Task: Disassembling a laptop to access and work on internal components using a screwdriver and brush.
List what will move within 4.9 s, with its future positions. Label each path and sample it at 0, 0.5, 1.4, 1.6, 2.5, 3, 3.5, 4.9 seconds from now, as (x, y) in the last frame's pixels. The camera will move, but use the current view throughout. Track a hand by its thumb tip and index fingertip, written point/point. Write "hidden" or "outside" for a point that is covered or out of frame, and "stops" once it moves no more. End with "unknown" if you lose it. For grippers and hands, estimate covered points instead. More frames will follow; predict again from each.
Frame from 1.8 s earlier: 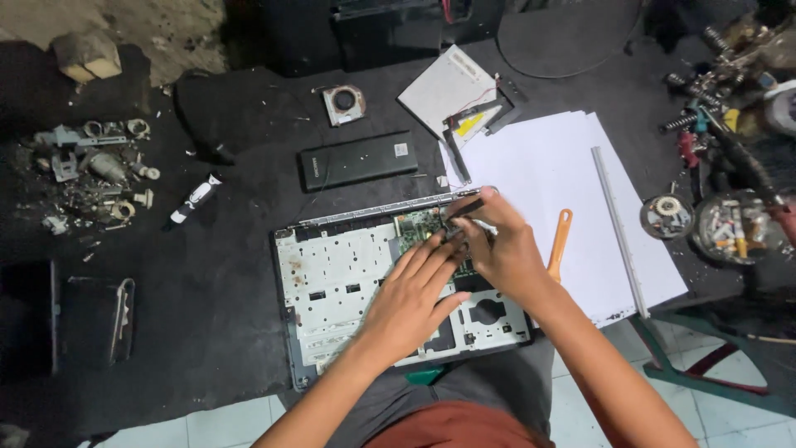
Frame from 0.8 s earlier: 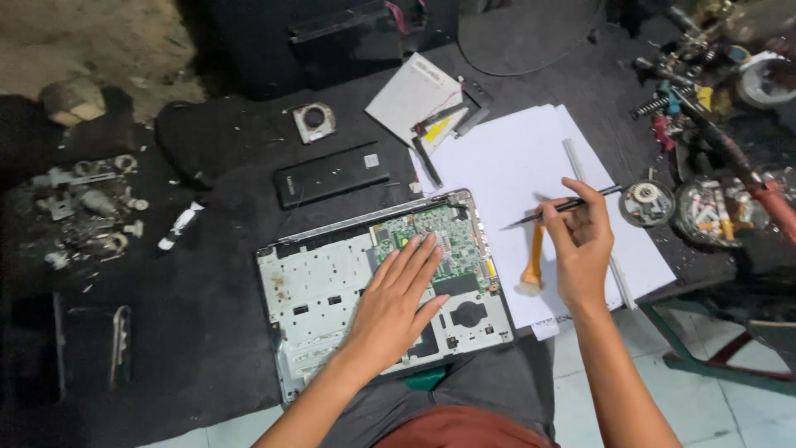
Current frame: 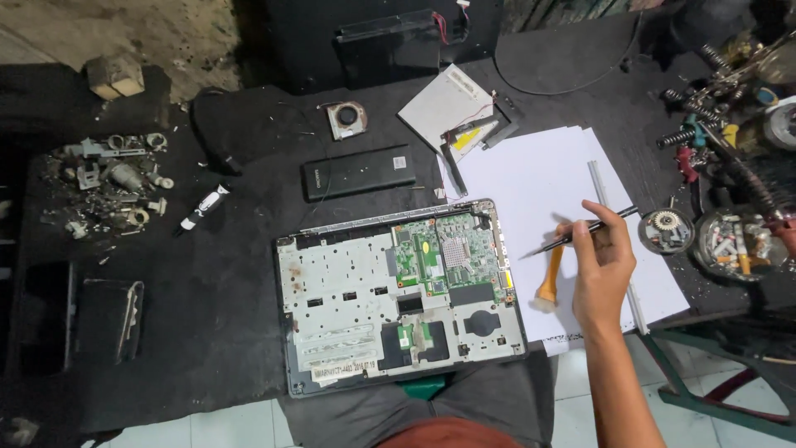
black precision screwdriver: (581, 231) (573, 234) (574, 224) (570, 225) (493, 244) stops
black laptop speakers with red wire: (470, 132) (470, 132) (494, 131) (494, 134) (388, 285) (403, 329) (406, 353) (375, 366)
right hand: (580, 223)/(584, 202) (572, 224)/(576, 204) (572, 217)/(571, 201) (570, 217)/(570, 199) (521, 256)/(510, 224) (410, 301)/(391, 286) (394, 370)/(387, 352) (375, 382)/(362, 367)

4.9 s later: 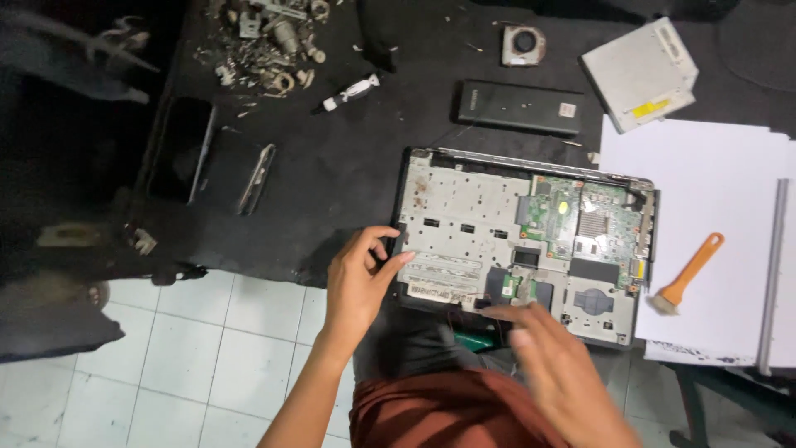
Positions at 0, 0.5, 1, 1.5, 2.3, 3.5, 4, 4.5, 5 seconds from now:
black laptop speakers with red wire: (504, 317) (656, 374) (739, 373) (686, 357) (466, 311) (674, 374) (665, 369) (664, 354) (677, 328)
left hand: (411, 259)/(397, 237) (530, 303)/(539, 286) (535, 311)/(546, 294) (481, 329)/(483, 318) (481, 313)/(470, 313) (642, 353)/(644, 348) (638, 337)/(632, 336) (649, 337)/(641, 339) (649, 323)/(645, 309)
right hand: (518, 335)/(493, 313) (671, 365)/(655, 347) (767, 374)/(768, 353) (699, 351)/(707, 333) (462, 447)/(443, 438) (644, 362)/(661, 336) (649, 369)/(662, 348) (668, 361)/(679, 345) (667, 328)/(670, 312)

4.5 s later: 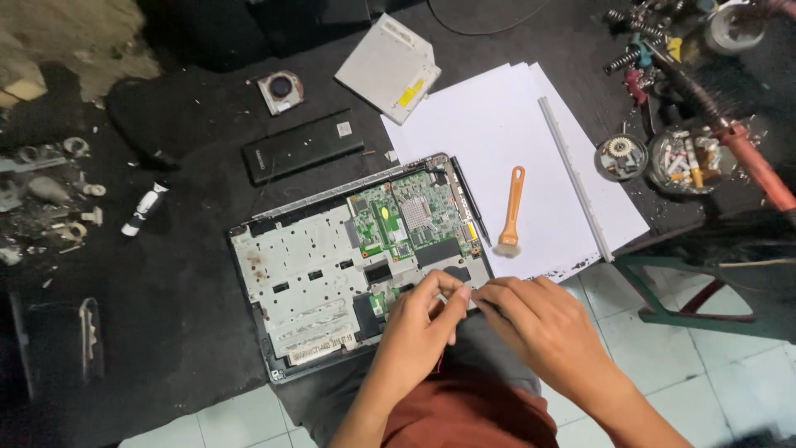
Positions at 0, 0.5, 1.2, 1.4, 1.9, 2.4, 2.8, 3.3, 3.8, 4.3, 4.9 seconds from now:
black laptop speakers with red wire: (483, 305) (491, 272) (486, 267) (485, 266) (484, 265) (485, 265) (485, 265) (484, 264) (483, 264) (488, 277) (481, 283)
left hand: (466, 297)/(466, 300) (468, 282)/(460, 271) (461, 271)/(455, 275) (461, 272)/(453, 276) (462, 272)/(455, 274) (463, 272)/(455, 274) (462, 272)/(455, 274) (463, 271)/(455, 273) (463, 270)/(455, 273) (462, 271)/(459, 267) (456, 277)/(464, 274)
right hand: (488, 310)/(484, 294) (489, 274)/(483, 260) (480, 266)/(478, 253) (480, 266)/(476, 251) (478, 264)/(475, 251) (479, 263)/(476, 250) (478, 262)/(476, 250) (479, 261)/(476, 248) (479, 259)/(476, 246) (484, 270)/(493, 238) (491, 277)/(497, 250)

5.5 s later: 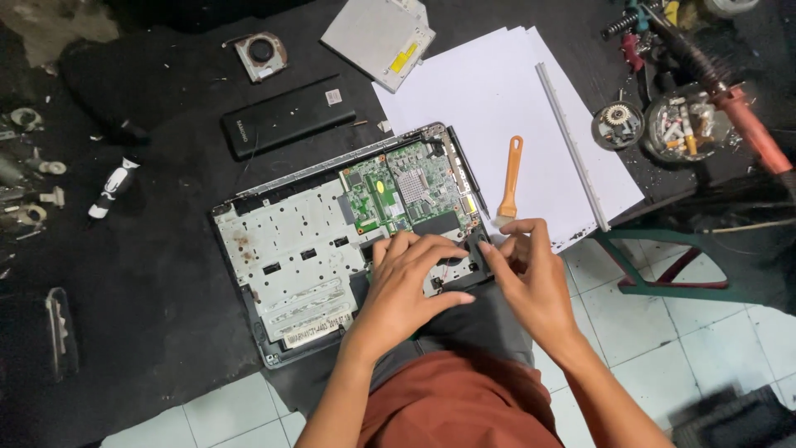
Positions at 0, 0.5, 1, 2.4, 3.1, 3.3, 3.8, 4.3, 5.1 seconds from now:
left hand: (465, 292)/(465, 256) (459, 295)/(464, 256) (459, 286)/(463, 256) (375, 251)/(378, 239) (259, 134)/(251, 128) (257, 126)/(251, 127) (240, 109)/(239, 114) (264, 289)/(249, 285) (288, 285)/(259, 267)
right hand: (487, 247)/(504, 233) (487, 245)/(501, 228) (486, 247)/(498, 232) (510, 192)/(524, 177) (498, 191)/(514, 169) (498, 188)/(511, 170) (504, 182)/(518, 164) (570, 181)/(576, 163) (465, 177)/(468, 157)

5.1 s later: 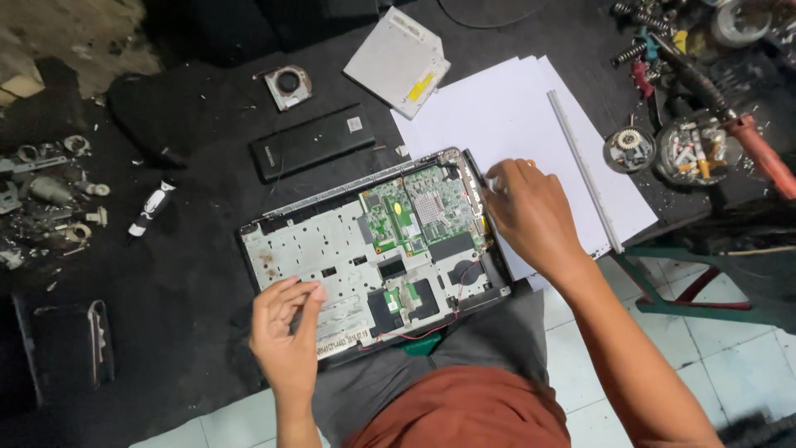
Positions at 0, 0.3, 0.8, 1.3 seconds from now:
black precision screwdriver: (481, 183) (494, 177) (569, 239) (586, 332)
left hand: (322, 298)/(296, 280) (322, 293)/(297, 272) (404, 311)/(378, 283) (461, 330)/(427, 298)
right hand: (490, 195)/(493, 176) (497, 177)/(502, 141) (552, 262)/(624, 193) (541, 330)/(662, 334)

